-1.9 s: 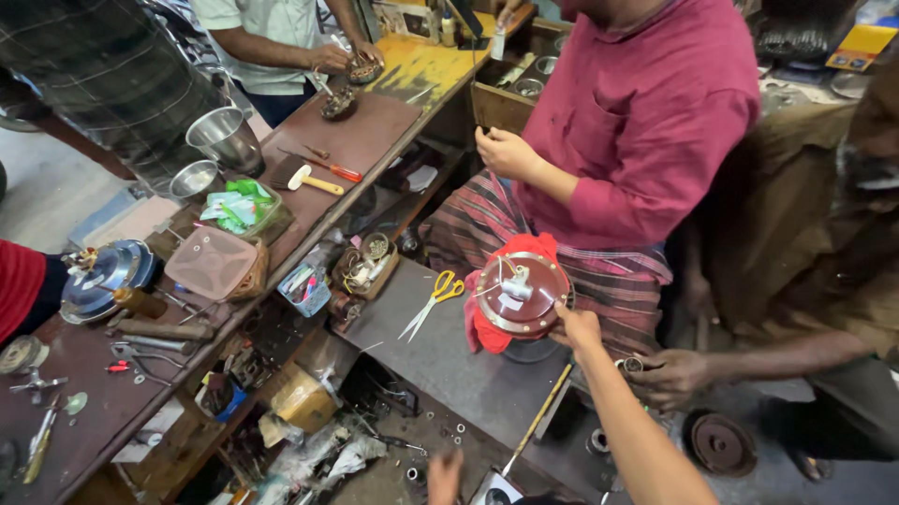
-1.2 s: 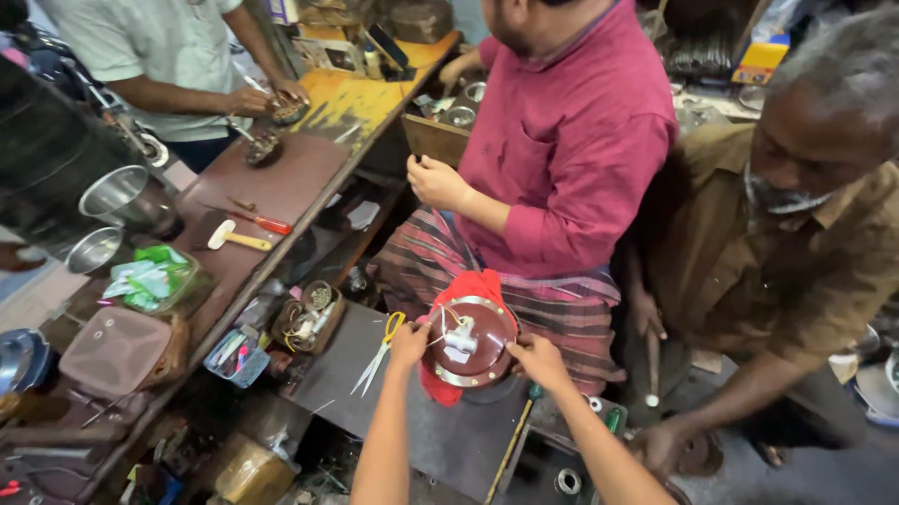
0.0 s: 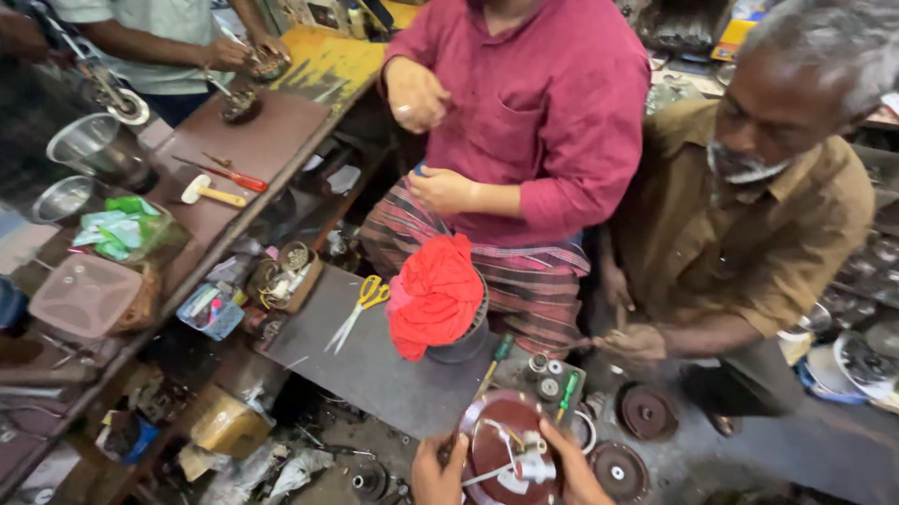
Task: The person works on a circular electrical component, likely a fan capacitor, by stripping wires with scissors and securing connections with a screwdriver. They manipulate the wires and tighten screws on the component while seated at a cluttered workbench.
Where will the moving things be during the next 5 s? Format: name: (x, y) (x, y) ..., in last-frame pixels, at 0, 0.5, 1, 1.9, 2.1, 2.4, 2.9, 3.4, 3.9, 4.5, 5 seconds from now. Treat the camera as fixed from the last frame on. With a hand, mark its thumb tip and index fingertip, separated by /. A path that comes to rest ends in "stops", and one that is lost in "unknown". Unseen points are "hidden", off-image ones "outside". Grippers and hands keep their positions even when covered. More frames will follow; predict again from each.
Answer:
maroon round fan motor with capacitor and wires: (508, 452) outside outside outside outside outside outside outside outside outside outside
left hand: (466, 437)/(455, 432) (489, 501)/(482, 487) outside outside outside outside outside outside outside outside outside
right hand: (543, 419)/(526, 416) outside outside outside outside outside outside outside outside outside outside

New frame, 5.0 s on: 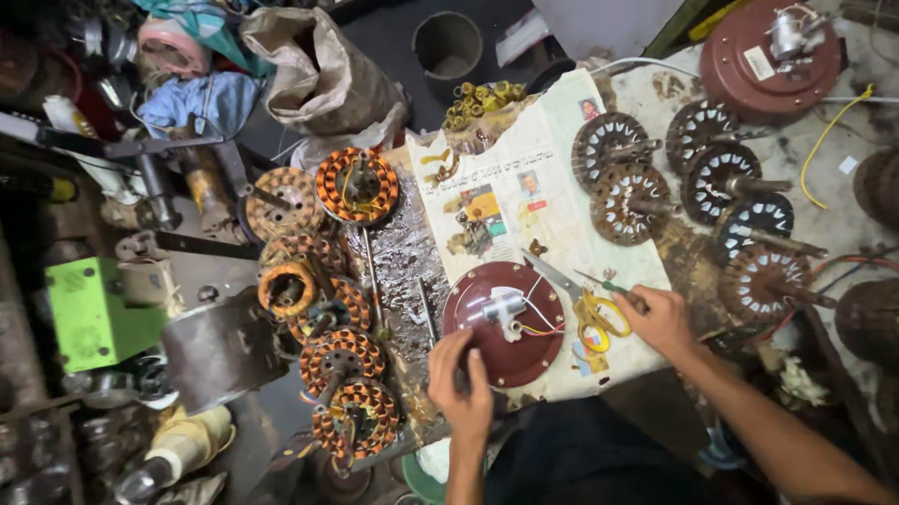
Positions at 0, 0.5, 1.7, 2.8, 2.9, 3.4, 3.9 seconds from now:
left hand: (472, 349)/(470, 333) (506, 371)/(505, 363) (536, 389)/(535, 379) (522, 358)/(522, 351) stops
right hand: (616, 299)/(630, 304) (652, 296)/(658, 307) (561, 367)/(558, 348) (547, 346)/(538, 334) (549, 344)/(540, 333) (552, 335)/(542, 333) (551, 353)/(548, 343)

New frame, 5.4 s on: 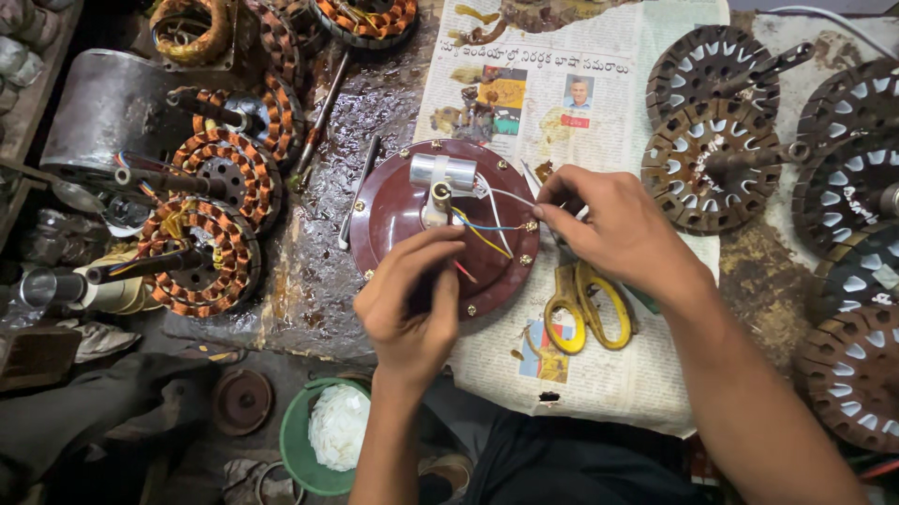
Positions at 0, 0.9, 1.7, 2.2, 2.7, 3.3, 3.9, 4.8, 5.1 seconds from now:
left hand: (451, 258)/(452, 241) (465, 245)/(461, 227) (453, 265)/(453, 244) (462, 272)/(464, 247) (435, 281)/(452, 245) (472, 271)/(458, 256) (468, 268)/(462, 248) (446, 252)/(446, 219) (450, 245)/(439, 211)
right hand: (541, 212)/(545, 197) (590, 187)/(588, 182) (603, 223)/(595, 222) (591, 244)/(589, 238) (544, 299)/(546, 284) (532, 289)/(521, 243) (524, 265)/(519, 243) stops

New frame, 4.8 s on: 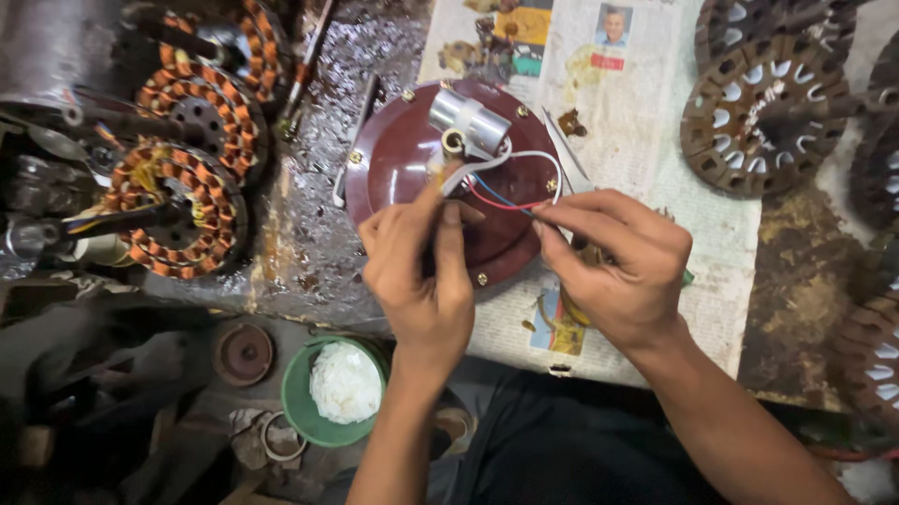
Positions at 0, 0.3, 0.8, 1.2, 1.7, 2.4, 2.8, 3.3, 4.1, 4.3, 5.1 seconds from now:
left hand: (454, 210)/(455, 170) (459, 201)/(447, 161) (492, 222)/(497, 194) (500, 224)/(513, 191) (519, 210)/(528, 189) (516, 211)/(517, 199) (515, 210)/(514, 198) (511, 204)/(515, 204) (514, 214)/(514, 197) (512, 221)/(509, 205) (513, 215)/(507, 202)
right hand: (546, 225)/(546, 203) (546, 217)/(546, 196) (532, 236)/(530, 213) (576, 219)/(590, 184) (576, 236)/(563, 218) (556, 204)/(539, 202) (550, 203)/(533, 203) (537, 201)/(548, 171) (542, 203)/(571, 149) (536, 208)/(566, 160) (541, 193)/(536, 140)

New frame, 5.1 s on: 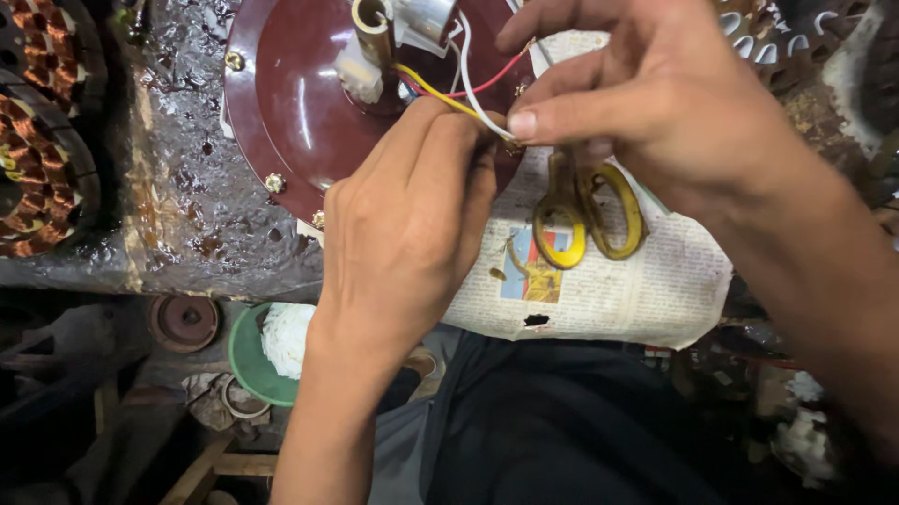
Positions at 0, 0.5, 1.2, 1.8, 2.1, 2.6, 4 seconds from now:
right hand: (523, 119)/(511, 40) (522, 144)/(523, 118) (535, 134)/(544, 103) (528, 144)/(537, 118) (521, 136)/(528, 118) (524, 133)/(538, 101) (526, 133)/(526, 110)

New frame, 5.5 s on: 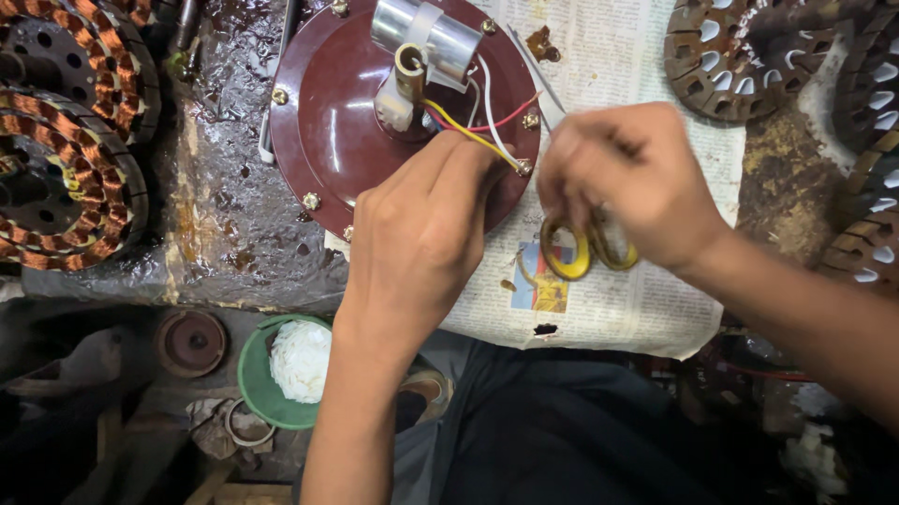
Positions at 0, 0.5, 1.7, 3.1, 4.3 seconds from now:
worn yellow-handled scissors: (579, 224) (579, 224) (726, 196) (589, 239) (582, 241)
left hand: (484, 171)/(495, 149) (500, 174)/(504, 144) (512, 152)/(506, 124) (503, 160)/(451, 137) (500, 168)/(441, 165)
right hand: (536, 170)/(543, 154) (560, 161)/(568, 158) (701, 298)/(684, 264) (589, 347)/(603, 271) (586, 348)/(593, 273)

